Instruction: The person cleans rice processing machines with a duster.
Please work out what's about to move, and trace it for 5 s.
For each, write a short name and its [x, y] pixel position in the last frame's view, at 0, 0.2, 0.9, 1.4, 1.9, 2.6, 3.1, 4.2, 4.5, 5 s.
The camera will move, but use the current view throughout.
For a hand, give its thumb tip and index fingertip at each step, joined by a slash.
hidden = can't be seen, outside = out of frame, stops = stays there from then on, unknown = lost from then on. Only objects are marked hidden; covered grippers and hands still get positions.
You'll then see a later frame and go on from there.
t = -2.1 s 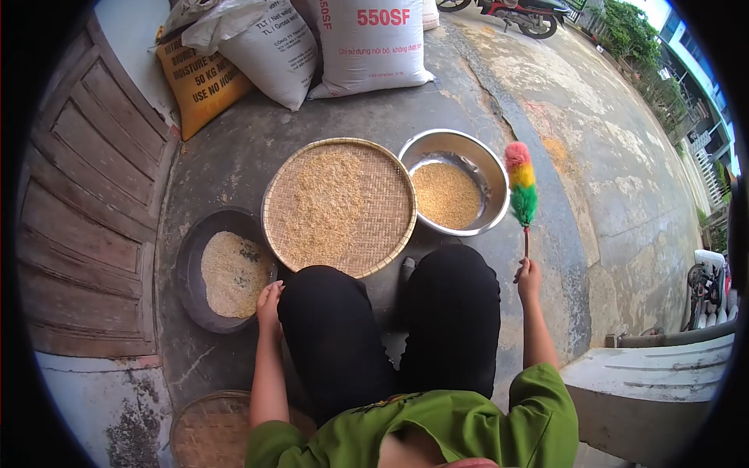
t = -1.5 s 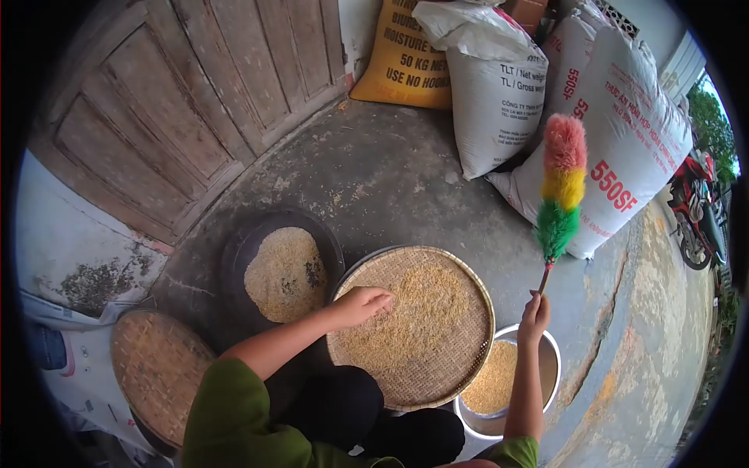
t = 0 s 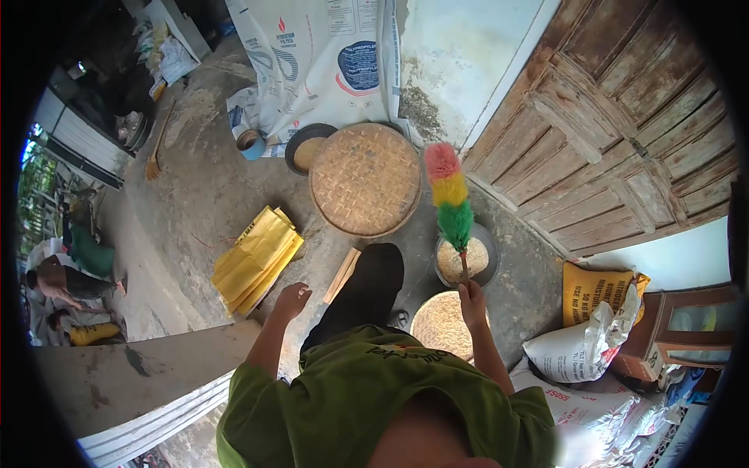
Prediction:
multicolored feather duster: [453, 211] [424, 191] [233, 93] [230, 64] [193, 49] [217, 27] [210, 13] outside outside outside
left hand: [310, 293]/[306, 289] [298, 276]/[295, 270] [184, 191]/[184, 190] [178, 143]/[177, 143] [157, 123]/[157, 126] [161, 70]/[161, 70] [164, 54]/[164, 54] [186, 21]/[186, 22] [195, 17]/[195, 19] outside
right hand: [463, 285]/[461, 285] [451, 268]/[449, 267] [264, 111]/[264, 120] [247, 77]/[247, 84] [206, 55]/[207, 59] [212, 40]/[213, 43] [207, 22]/[208, 25] [212, 2]/[212, 4] outside outside

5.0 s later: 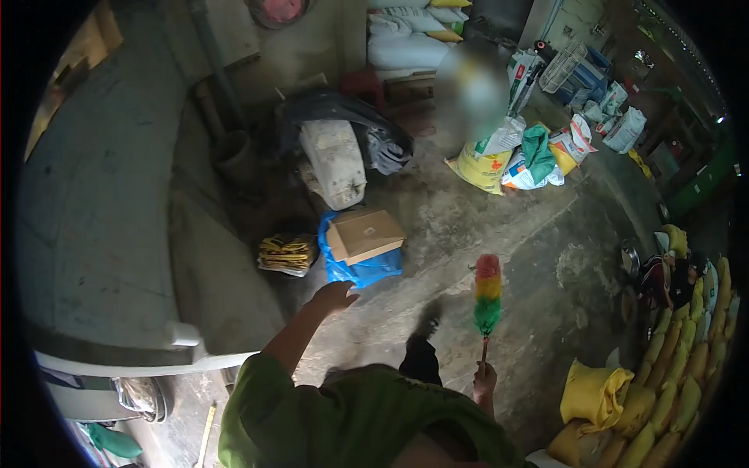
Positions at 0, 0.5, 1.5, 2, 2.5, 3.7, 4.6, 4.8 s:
multicolored feather duster: [487, 303] [551, 168] [608, 141] [610, 138] [606, 125] [652, 132] [677, 163] [679, 174]
left hand: [358, 298]/[353, 285] [464, 214]/[452, 212] [587, 127]/[579, 132] [582, 124]/[574, 127] [570, 136]/[567, 139] [639, 106]/[639, 107] [666, 142]/[665, 142] [669, 150]/[668, 150]
right hand: [481, 362]/[475, 363] [564, 211]/[559, 217] [617, 158]/[617, 162] [619, 150]/[619, 153] [617, 135]/[616, 138] [651, 136]/[651, 137] [674, 162]/[673, 162] [676, 172]/[675, 172]

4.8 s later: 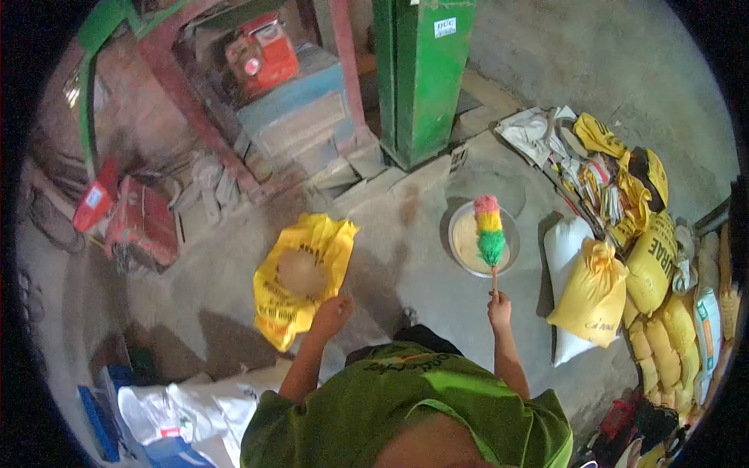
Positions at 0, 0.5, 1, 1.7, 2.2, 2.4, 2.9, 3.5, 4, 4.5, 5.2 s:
multicolored feather duster: [490, 236] [450, 80] [447, 37] [454, 63] [460, 31] [451, 57] [451, 56] [454, 13] [462, 14] [431, 108] outside
left hand: [350, 307]/[347, 301] [349, 164]/[346, 165] [404, 12]/[392, 3] outside outside outside outside outside outside [393, 17]/[389, 14] outside
right hand: [495, 290]/[490, 294] [466, 123]/[463, 127] [450, 59]/[451, 63] [440, 63]/[447, 64] [443, 44]/[441, 46] [447, 54]/[441, 53] [431, 60]/[428, 64] [439, 32]/[437, 35] [444, 26]/[440, 28] [427, 127]/[427, 127] outside

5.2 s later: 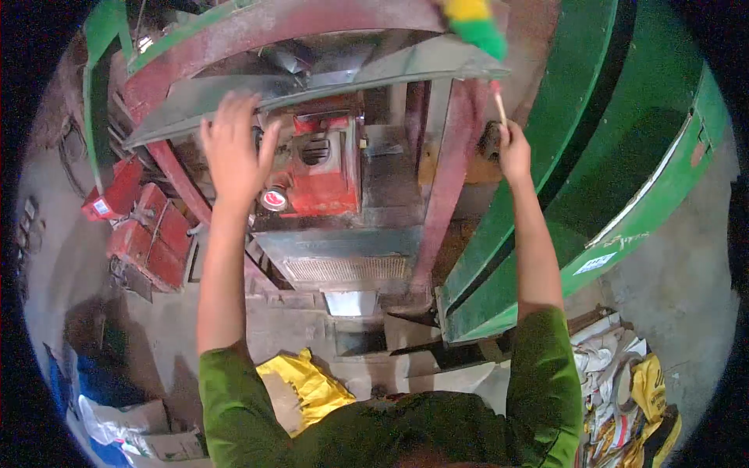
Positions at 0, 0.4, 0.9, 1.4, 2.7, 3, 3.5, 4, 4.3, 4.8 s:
multicolored feather duster: [480, 33] [477, 62] [514, 86] [459, 221] [453, 132] [452, 157] [477, 105] [454, 147] [473, 147] [468, 203]
left hand: [275, 124]/[255, 97] [278, 112]/[260, 103] stops
right hand: [502, 127]/[506, 122] [479, 147]/[483, 147] [492, 152]/[493, 154] [454, 248]/[452, 253] [498, 196]/[500, 195] [491, 222]/[492, 220] [508, 179]/[509, 175] [492, 215]/[494, 217] [488, 229]/[491, 226] [475, 254]/[475, 259]

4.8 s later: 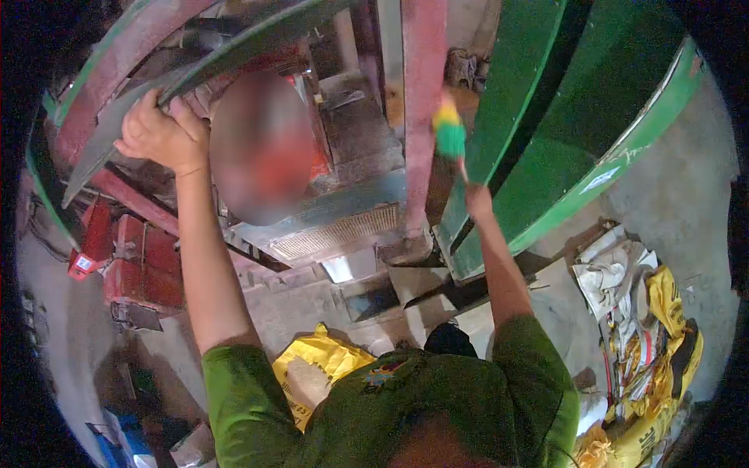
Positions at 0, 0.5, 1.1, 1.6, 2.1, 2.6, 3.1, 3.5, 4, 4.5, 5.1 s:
multicolored feather duster: [449, 133] [438, 210] [465, 178] [519, 192] [567, 206] [606, 220] [614, 254] [655, 284] [627, 180] [600, 123] [560, 103]
left hand: [180, 94]/[159, 86] [177, 93]/[155, 87] [159, 103]/[135, 107] unknown
right hand: [470, 189]/[470, 193] [455, 246]/[451, 232] [501, 230]/[503, 233] unknown

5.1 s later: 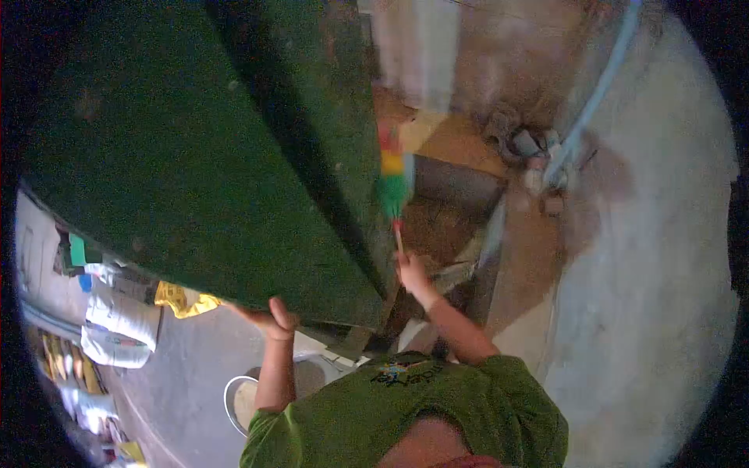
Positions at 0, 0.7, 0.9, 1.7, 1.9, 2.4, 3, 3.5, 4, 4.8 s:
multicolored feather duster: [392, 181] [406, 196] [395, 154] [381, 107] [385, 135] [387, 122] [395, 157] [283, 138] [174, 351] [169, 292]
left hand: [273, 297]/[223, 297] [265, 295]/[223, 302] [264, 292]/[223, 302] [268, 294]/[225, 300] [269, 294]/[226, 299] [264, 300]/[227, 306] [271, 294]/[228, 295] [291, 348]/[259, 332] [287, 440]/[281, 438] [205, 422]/[204, 419]
right hand: [401, 251]/[398, 251] [447, 225]/[446, 233] [445, 195]/[443, 199] [420, 176]/[412, 178] [415, 211]/[410, 218] [402, 204]/[398, 214] [410, 225]/[404, 231] [338, 296]/[330, 307] [237, 371]/[245, 373] [208, 307]/[214, 307]

